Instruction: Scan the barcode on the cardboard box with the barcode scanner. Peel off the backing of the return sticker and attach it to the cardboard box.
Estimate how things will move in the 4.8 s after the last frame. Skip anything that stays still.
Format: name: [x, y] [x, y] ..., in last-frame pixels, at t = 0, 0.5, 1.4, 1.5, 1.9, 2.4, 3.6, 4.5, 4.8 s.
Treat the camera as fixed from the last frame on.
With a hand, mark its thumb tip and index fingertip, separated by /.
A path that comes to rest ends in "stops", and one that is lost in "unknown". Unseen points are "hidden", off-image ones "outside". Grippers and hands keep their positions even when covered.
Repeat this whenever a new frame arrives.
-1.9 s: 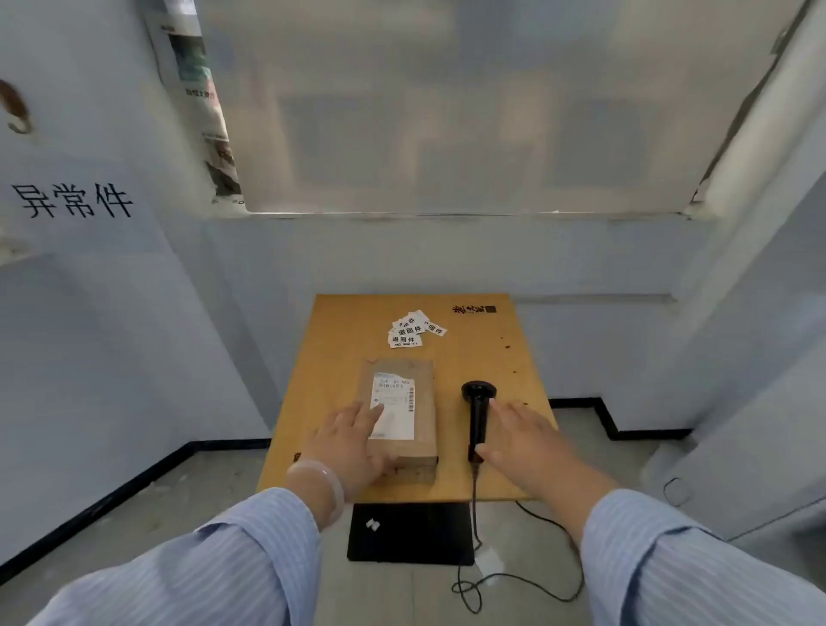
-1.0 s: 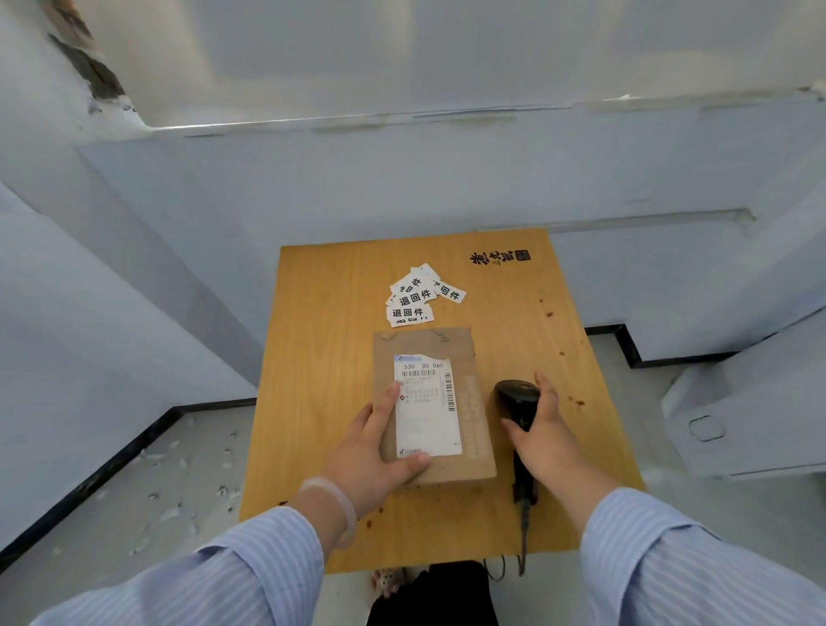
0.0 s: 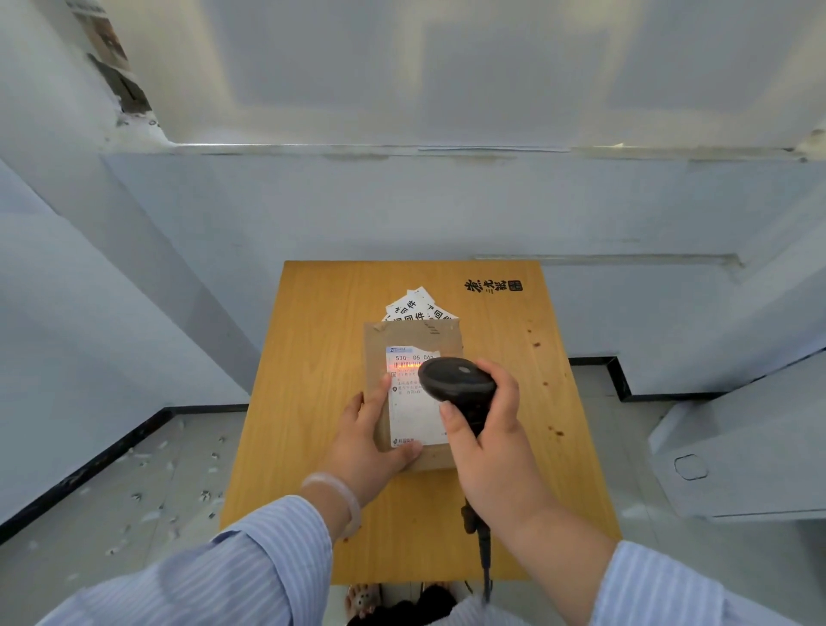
cardboard box with shipping label: [413, 394] [412, 395] [416, 434] stops
black barcode scanner: [467, 407] [465, 404] [495, 456] stops
white return sticker: [402, 332] [402, 332] [402, 332] [402, 332] [402, 332] [403, 332] [431, 302] [447, 309] [449, 310]
left hand: [418, 442]/[383, 370] [416, 442]/[382, 372] [400, 452]/[348, 386] [367, 403]/[339, 367] [370, 326]/[374, 319] [394, 339]/[387, 329] [413, 293]/[407, 305] [402, 307]/[410, 320] [405, 308]/[411, 319]
right hand: [445, 405]/[473, 360] [444, 401]/[470, 358] [469, 432]/[503, 402] [486, 416]/[516, 395] [450, 340]/[443, 333] [426, 333]/[423, 324] [445, 297]/[445, 296] [469, 303]/[467, 305] [470, 306]/[469, 306]

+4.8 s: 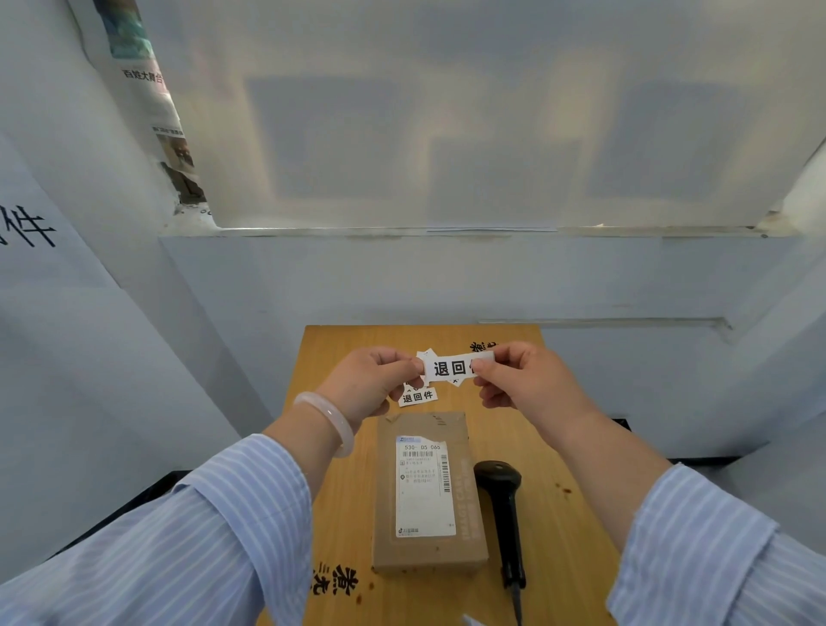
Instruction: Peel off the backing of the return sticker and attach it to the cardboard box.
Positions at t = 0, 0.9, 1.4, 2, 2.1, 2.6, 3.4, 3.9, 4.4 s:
white return sticker: [457, 367] [456, 368] [435, 370] [445, 407] [449, 412] [434, 421] [427, 425] stops
white sticker backing paper: hidden hidden hidden [346, 417] [330, 424] [321, 435] [304, 453] stops
left hand: [420, 365]/[424, 375] [427, 371]/[426, 375] [436, 375]/[434, 386] [334, 415]/[334, 426] [325, 423]/[319, 434] [432, 414]/[434, 413] [408, 413]/[414, 420] [407, 417]/[404, 400] [394, 429]/[373, 398]
right hand: [475, 364]/[474, 363] [472, 364]/[469, 363] [434, 371]/[439, 378] [467, 400]/[465, 406] [465, 405]/[463, 410] [432, 413]/[428, 425] [444, 417]/[444, 424] [437, 420]/[451, 427] [450, 433]/[463, 407]

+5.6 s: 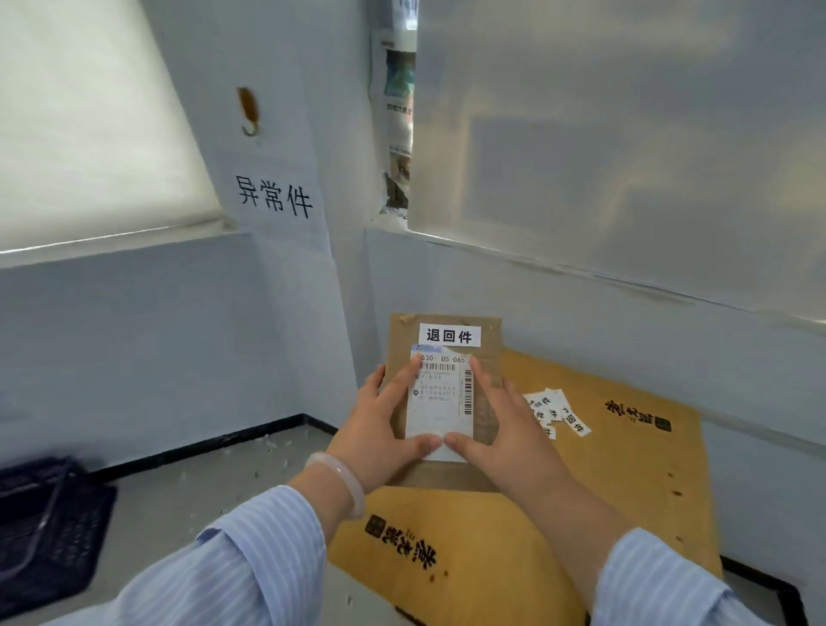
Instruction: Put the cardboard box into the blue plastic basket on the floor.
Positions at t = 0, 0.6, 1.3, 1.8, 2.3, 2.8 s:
cardboard box with shipping label: [444, 400] outside outside outside outside outside
white return sticker: [449, 336] outside outside outside outside outside
left hand: [440, 437]/[418, 352] outside outside outside outside outside
right hand: [443, 433]/[474, 350] outside outside outside outside outside

